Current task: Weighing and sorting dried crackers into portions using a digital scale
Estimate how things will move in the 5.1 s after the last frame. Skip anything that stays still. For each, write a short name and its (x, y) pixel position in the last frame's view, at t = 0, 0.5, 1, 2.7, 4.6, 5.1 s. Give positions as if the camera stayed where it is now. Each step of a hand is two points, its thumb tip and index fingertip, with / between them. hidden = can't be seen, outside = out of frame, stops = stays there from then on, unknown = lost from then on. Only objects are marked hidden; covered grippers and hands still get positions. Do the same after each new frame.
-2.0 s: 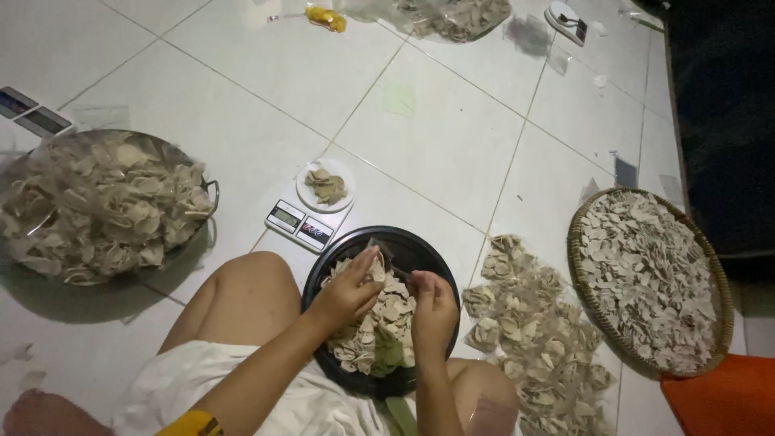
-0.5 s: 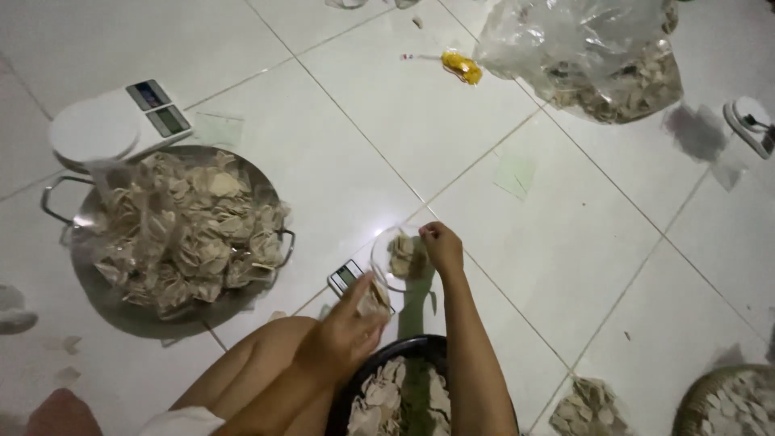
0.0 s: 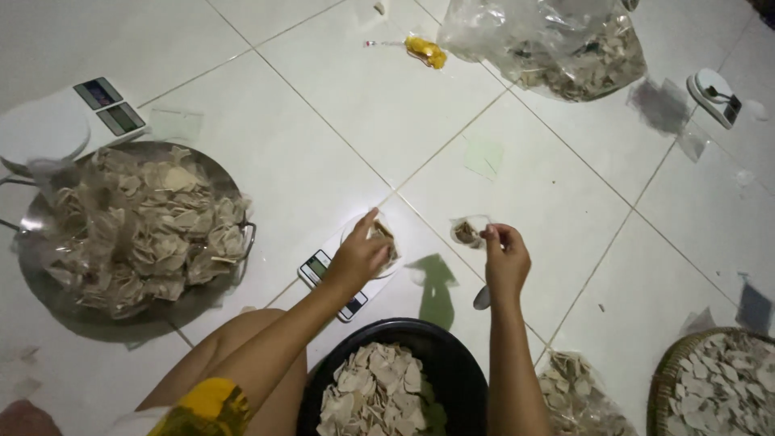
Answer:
metal spoon: (484, 292) (483, 305) (473, 308) hidden hidden hidden
small clear cracker bag: (469, 231) (466, 246) (450, 250) outside hidden hidden
small clear cracker bag: (380, 239) (379, 247) (366, 246) stops
left hand: (386, 251)/(390, 244) (370, 257)/(378, 229) (355, 262)/(349, 227) outside (87, 297)/(66, 269) outside
right hand: (491, 230)/(490, 229) (491, 242)/(490, 241) (476, 243)/(475, 241) unknown

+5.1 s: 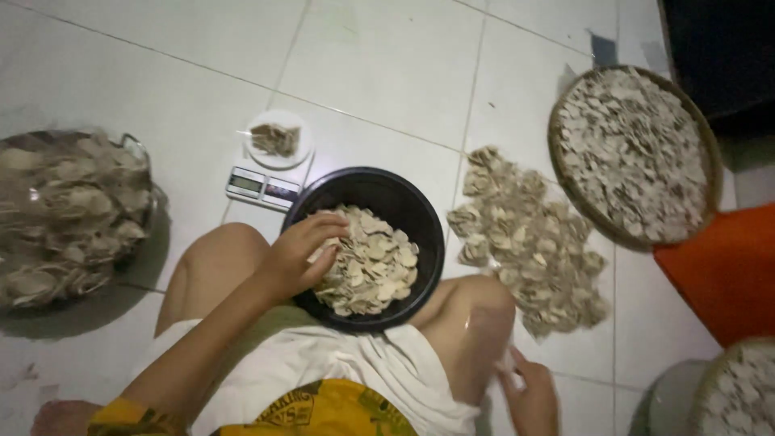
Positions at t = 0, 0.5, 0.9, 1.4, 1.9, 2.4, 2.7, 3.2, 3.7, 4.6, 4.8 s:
metal spoon: hidden hidden (449, 375) (441, 368) (442, 363) (429, 364) (433, 358) hidden hidden hidden hidden
small clear cracker bag: hidden (482, 338) (421, 283) (403, 276) (403, 287) (403, 290) (401, 303) (399, 315) (397, 311) (381, 306) (376, 312)
left hand: (337, 247)/(349, 234) (341, 283)/(358, 278) (400, 313)/(415, 282) (392, 287)/(386, 275) (396, 297)/(391, 288) (391, 309)/(394, 287) (388, 307)/(392, 289) (399, 320)/(395, 318) (391, 306)/(393, 308) (373, 312)/(383, 268) (373, 320)/(382, 306)
right hand: (498, 371)/(512, 349) (479, 368)/(484, 350) (478, 324)/(462, 307) (431, 324)/(437, 298) (407, 319)/(417, 280) (415, 313)/(419, 316) (421, 326)/(443, 279) (405, 319)/(400, 298) (401, 322)/(407, 298) (394, 330)/(394, 305) (389, 322)/(384, 318)

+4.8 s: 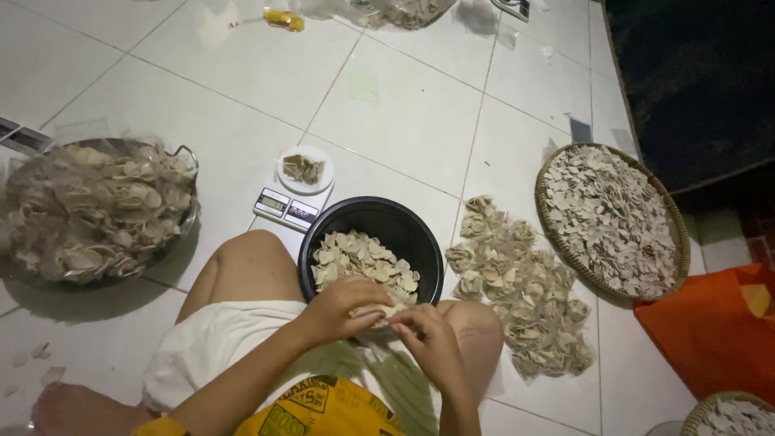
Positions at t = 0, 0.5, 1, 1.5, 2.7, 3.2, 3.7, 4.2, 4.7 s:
metal spoon: hidden (448, 276) (401, 253) (381, 248) (416, 231) (390, 255) (383, 257) (392, 258) (427, 231)
small clear cracker bag: (385, 314) (349, 247) (327, 229) (330, 220) (360, 232) (346, 235) (336, 224) (336, 224) (359, 239)
left hand: (383, 317)/(393, 304) (344, 259)/(346, 253) (316, 243)/(318, 239) (320, 237)/(320, 231) (355, 248)/(360, 245) (341, 247)/(343, 245) (329, 243)/(330, 237) (329, 241)/(331, 235) (355, 255)/(356, 251)
right hand: (395, 327)/(390, 323) (473, 263)/(462, 260) (416, 240)/(411, 241) (405, 245)/(393, 243) (444, 235)/(437, 234) (409, 250)/(400, 250) (405, 245)/(394, 249) (418, 248)/(407, 252) (465, 223)/(449, 227)

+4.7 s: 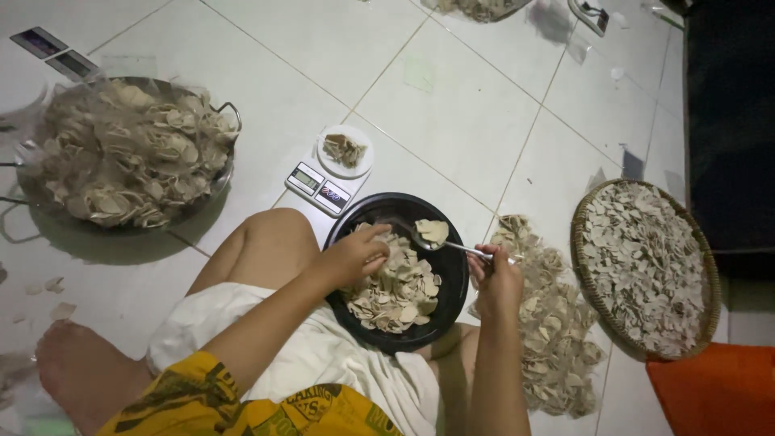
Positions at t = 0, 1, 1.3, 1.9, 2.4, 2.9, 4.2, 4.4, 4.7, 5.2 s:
metal spoon: (460, 248) (416, 261) (411, 260) (434, 259) (429, 235) (426, 257) (409, 255) (411, 256) (432, 259) (437, 243)
small clear cracker bag: (390, 243) (377, 225) (371, 217) (379, 228) (384, 236) (376, 233) (365, 218) (370, 224) (378, 229) (395, 243)
left hand: (383, 259)/(385, 256) (367, 248)/(371, 243) (360, 239)/(363, 236) (372, 245)/(374, 241) (378, 259)/(382, 252) (371, 249)/(373, 246) (359, 241)/(363, 236) (364, 245)/(366, 240) (372, 248)/(373, 245) (387, 268)/(390, 262)
right hand: (503, 249)/(485, 249) (440, 257)/(431, 255) (435, 262)/(424, 257) (468, 266)/(455, 263) (444, 246)/(438, 241) (445, 258)/(438, 256) (434, 258)/(424, 253) (437, 260)/(427, 256) (463, 266)/(450, 262) (473, 236)/(458, 240)

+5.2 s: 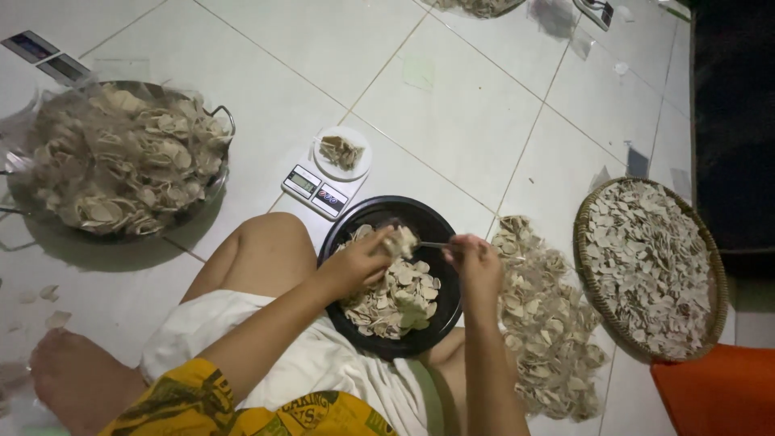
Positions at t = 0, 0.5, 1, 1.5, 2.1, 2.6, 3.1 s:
metal spoon: (436, 245) (447, 250) (445, 258) (418, 218) (392, 177) hidden hidden
small clear cracker bag: (340, 151) (340, 151) (340, 151) (340, 151) (327, 157) (281, 141) (164, 84)
small clear cracker bag: (394, 245) (393, 249) (381, 236) (308, 187) (274, 174) (132, 199) outside
left hand: (385, 270)/(388, 264) (382, 271)/(382, 266) (376, 259)/(376, 256) (315, 206)/(315, 202) (285, 192)/(283, 189) (146, 213)/(142, 205) (12, 208)/outside
right hand: (473, 237)/(458, 241) (481, 259)/(468, 258) (485, 267)/(473, 264) (384, 150)/(381, 148) (341, 160)/(340, 156) (298, 144)/(301, 142) (188, 94)/(187, 88)

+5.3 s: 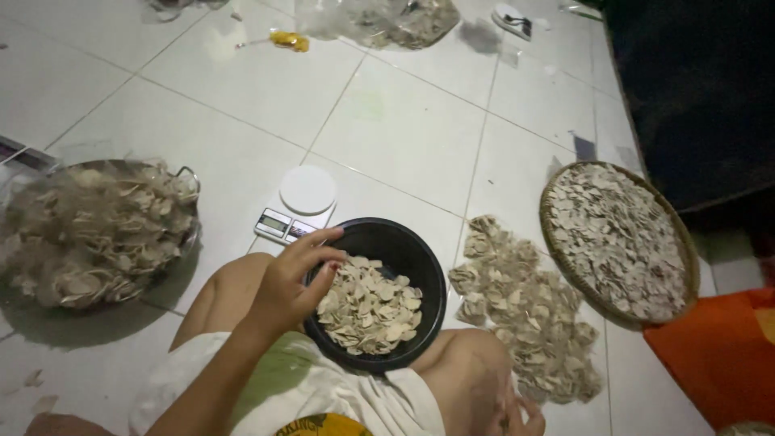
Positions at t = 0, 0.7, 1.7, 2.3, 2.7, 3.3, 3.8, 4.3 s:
metal spoon: hidden hidden hidden hidden (420, 275) (380, 272) (388, 268) (434, 255)
small clear cracker bag: hidden (414, 295) (417, 297) (401, 302) (359, 265) (328, 244) (335, 250) (367, 257)
left hand: (332, 266)/(346, 260) (406, 301)/(413, 291) (413, 311)/(405, 301) (391, 317)/(382, 313) (346, 273)/(346, 267) (314, 256)/(312, 256) (323, 260)/(320, 259) (360, 274)/(353, 271)
right hand: (514, 409)/(512, 381) (435, 330)/(455, 305) (404, 317)/(442, 280) (425, 291)/(429, 275) (444, 263)/(435, 264) (391, 261)/(383, 265) (406, 258)/(396, 263) (464, 246)/(449, 252)

